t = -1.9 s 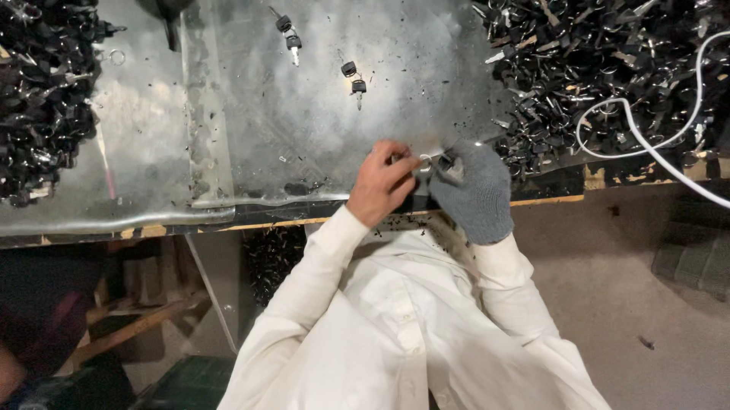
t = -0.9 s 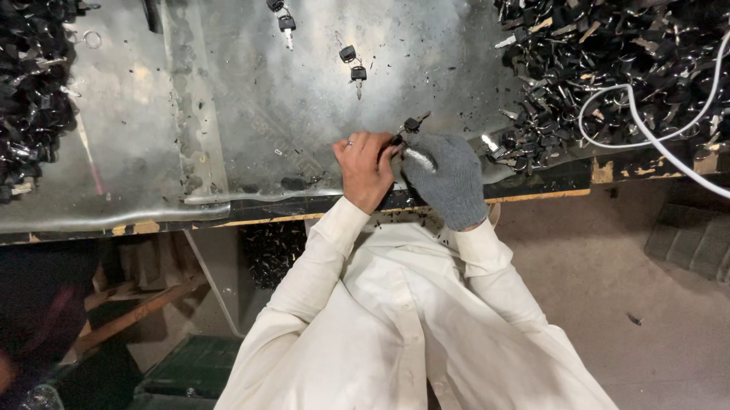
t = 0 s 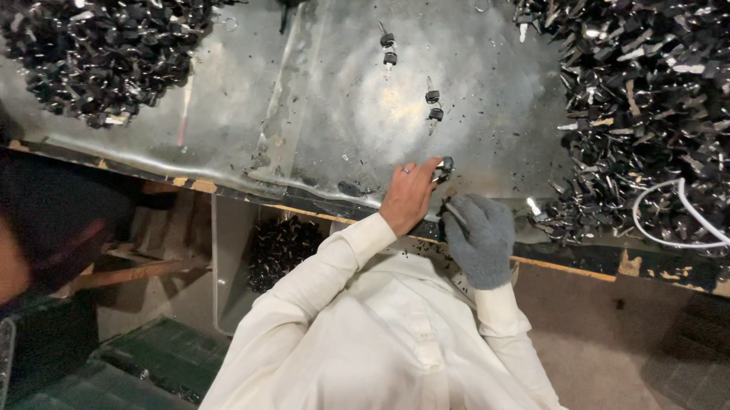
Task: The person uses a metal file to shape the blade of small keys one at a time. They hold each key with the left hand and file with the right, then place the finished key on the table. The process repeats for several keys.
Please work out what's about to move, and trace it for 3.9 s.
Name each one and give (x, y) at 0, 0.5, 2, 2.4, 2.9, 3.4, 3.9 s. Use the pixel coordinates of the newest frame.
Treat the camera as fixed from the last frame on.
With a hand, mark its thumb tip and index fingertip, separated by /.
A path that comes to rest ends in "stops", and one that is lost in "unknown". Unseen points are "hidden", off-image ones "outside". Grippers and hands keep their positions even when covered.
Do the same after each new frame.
pair of black-headed keys on a ring: (443, 170) (448, 188) (459, 189) (456, 183) (456, 185) (455, 186) (440, 179)
left hand: (431, 186)/(438, 161) (431, 208)/(439, 184) (437, 204)/(447, 193) (436, 207)/(442, 200) (438, 202)/(448, 195) (427, 201)/(449, 185) (424, 196)/(433, 177)

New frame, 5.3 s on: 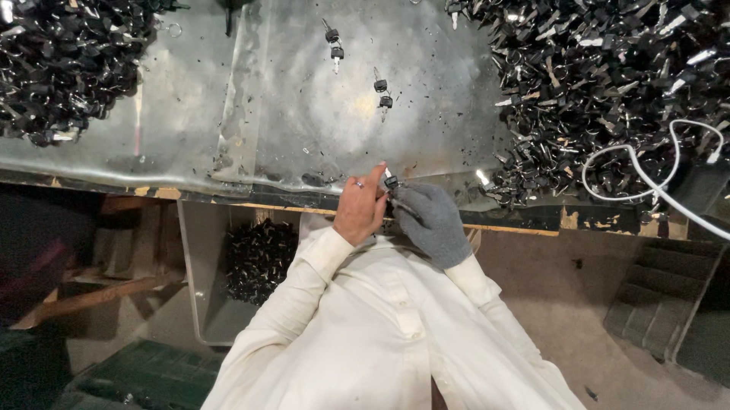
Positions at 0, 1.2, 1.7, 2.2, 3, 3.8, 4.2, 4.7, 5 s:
metal file with wrapped handle: (404, 206) (440, 195) (464, 207) (535, 215) (541, 217) (516, 201) (516, 203) (494, 219) (508, 189)
pair of black-headed keys on a ring: (383, 93) (394, 94) (331, 103) (276, 110) stops
pair of black-headed keys on a ring: (389, 186) hidden hidden (303, 124) stops
left hand: (383, 198)/(382, 167) (413, 125)/(410, 76) (347, 81)/(341, 44) (574, 186)/(584, 161) (565, 133)/(566, 101) (558, 126)/(557, 102) (545, 84)/(531, 58) (456, 194)/(463, 137) (462, 179)/(474, 145)
right hand: (401, 212)/(399, 189) (424, 193)/(440, 168) (445, 205)/(463, 188) (521, 212)/(548, 202) (514, 212)/(546, 200) (498, 200)/(528, 189) (496, 203)/(525, 191) (475, 215)/(503, 204) (486, 186)/(513, 180)

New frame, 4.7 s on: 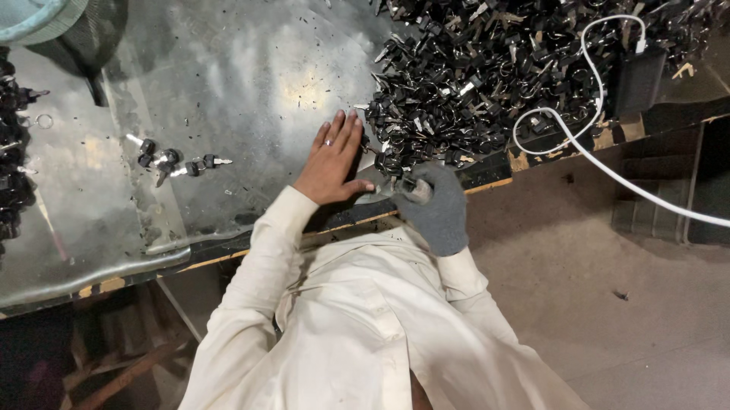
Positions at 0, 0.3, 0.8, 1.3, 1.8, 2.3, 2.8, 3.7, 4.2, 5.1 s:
metal file with wrapped handle: (415, 190) (419, 153) (428, 143) (377, 165) (352, 184) (357, 181) (356, 176) (343, 183) (348, 207) (347, 196)
pair of black-headed keys on a ring: hidden hidden (363, 137) (358, 167) (337, 161) (340, 161) (336, 157) (334, 166) (332, 156) (331, 176)
left hand: (374, 177)/(358, 116) (377, 157)/(371, 120) (364, 143)/(362, 127) (341, 186)/(350, 171) (336, 178)/(335, 170) (337, 176)/(338, 171) (335, 176)/(335, 166) (333, 194)/(334, 175) (321, 178)/(323, 153) (334, 197)/(323, 176)
right hand: (396, 193)/(418, 171) (397, 159)/(421, 141) (405, 156)/(422, 137) (360, 173)/(373, 141) (349, 186)/(347, 168) (353, 182)/(351, 169) (349, 181)/(349, 164) (335, 186)/(336, 176) (344, 208)/(337, 188) (341, 200)/(336, 187)

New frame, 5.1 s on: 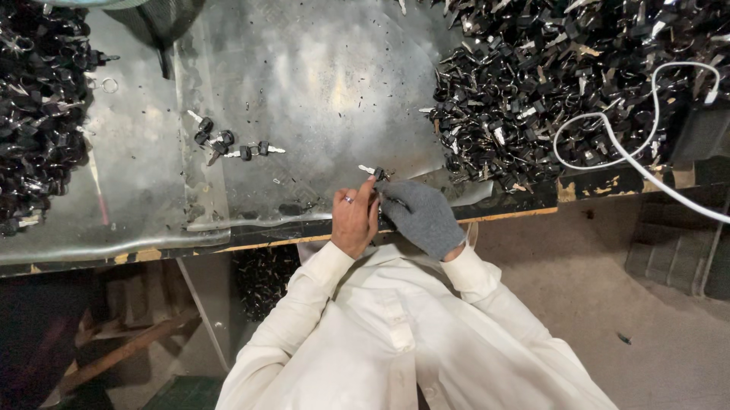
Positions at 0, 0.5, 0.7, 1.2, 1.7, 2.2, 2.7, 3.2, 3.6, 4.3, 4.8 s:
metal file with wrapped handle: (395, 200) (430, 204) (421, 203) (418, 198) (432, 155) (397, 191) (399, 188) (393, 180) (399, 181) (385, 170) (390, 197)
pair of black-headed keys on a ring: (378, 179) (366, 159) (366, 175) (393, 235) (399, 165) (382, 166) (383, 166) (382, 163) (382, 162) (377, 156) (382, 172)
left hand: (375, 201)/(371, 177) (355, 167)/(331, 132) (359, 181)/(346, 152) (402, 231)/(393, 221) (384, 180)/(393, 166) (373, 185)/(379, 176) (373, 183)/(380, 175) (374, 183)/(380, 177) (375, 177)/(376, 169) (364, 184)/(373, 161) (375, 190)/(370, 163)
right hand: (388, 204)/(384, 190) (414, 219)/(420, 176) (399, 219)/(410, 183) (398, 206)/(409, 174) (408, 166)/(429, 132) (392, 190)/(391, 174) (392, 188)/(390, 170) (390, 187)/(390, 172) (388, 183)/(394, 171) (377, 171)/(382, 163) (390, 202)/(389, 184)

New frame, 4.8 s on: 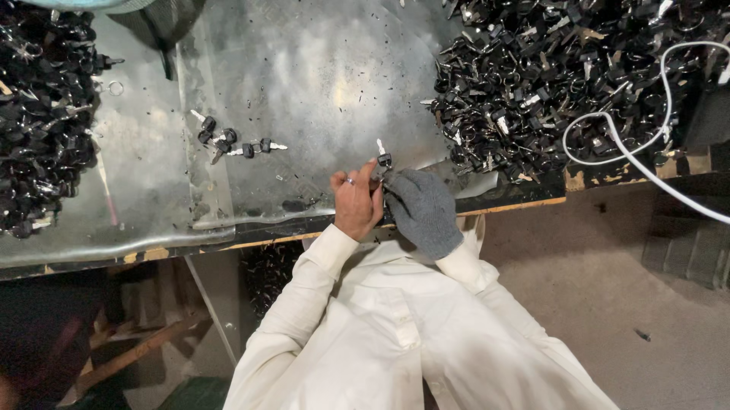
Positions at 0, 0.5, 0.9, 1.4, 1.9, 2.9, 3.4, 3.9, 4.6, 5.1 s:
metal file with wrapped handle: (391, 191) (392, 200) (390, 189) (394, 201) (422, 189) (419, 193) (423, 189) (411, 186) (403, 180) (385, 183)
pair of black-headed keys on a ring: (382, 166) (358, 167) (366, 180) (369, 184) (405, 197) (234, 115) stops
pair of black-headed keys on a ring: hidden hidden hidden hidden hidden hidden (402, 194) (390, 151) (382, 159) (378, 159)
left hand: (377, 184)/(371, 157) (357, 181)/(355, 165) (367, 195)/(361, 172) (367, 196)/(360, 172) (385, 200)/(365, 163) (431, 66)/(457, 33) (393, 200)/(402, 188) (386, 165)/(386, 151) (375, 174)/(375, 167) (368, 180)/(377, 167)
right hand: (391, 196)/(390, 178) (388, 217)/(384, 197) (381, 196)/(377, 178) (386, 197)/(381, 184) (392, 204)/(407, 158) (405, 197)/(419, 167) (407, 204)/(415, 175) (409, 185)/(417, 160) (392, 180)/(393, 168) (381, 182)/(377, 168)

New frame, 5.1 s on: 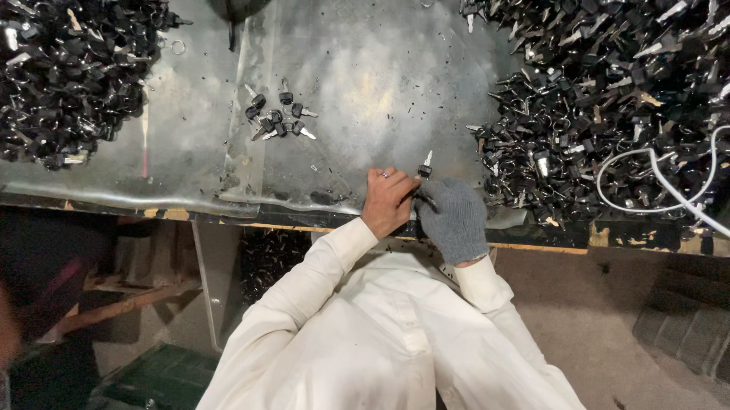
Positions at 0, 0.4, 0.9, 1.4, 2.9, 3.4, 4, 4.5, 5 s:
metal file with wrapped handle: (427, 198) (424, 201) (435, 189) (428, 213) (457, 217) (450, 223) (443, 197) (441, 194) (445, 200)
pair of black-headed keys on a ring: (422, 174) (430, 172) (427, 165) (431, 179) (417, 203) (416, 230) (437, 175) stops
left hand: (407, 192)/(419, 182) (406, 188)/(418, 178) (408, 185)/(419, 169) (413, 202)/(419, 174) (409, 209)/(419, 189) (428, 238)/(424, 227) (418, 189)/(425, 183) stops
right hand: (423, 197)/(423, 182) (422, 201)/(423, 183) (426, 191)/(426, 174) (423, 209)/(425, 190) (451, 203)/(452, 174) (437, 218)/(450, 188) (440, 198)/(450, 176) (435, 195)/(438, 177) (435, 199)/(447, 180)

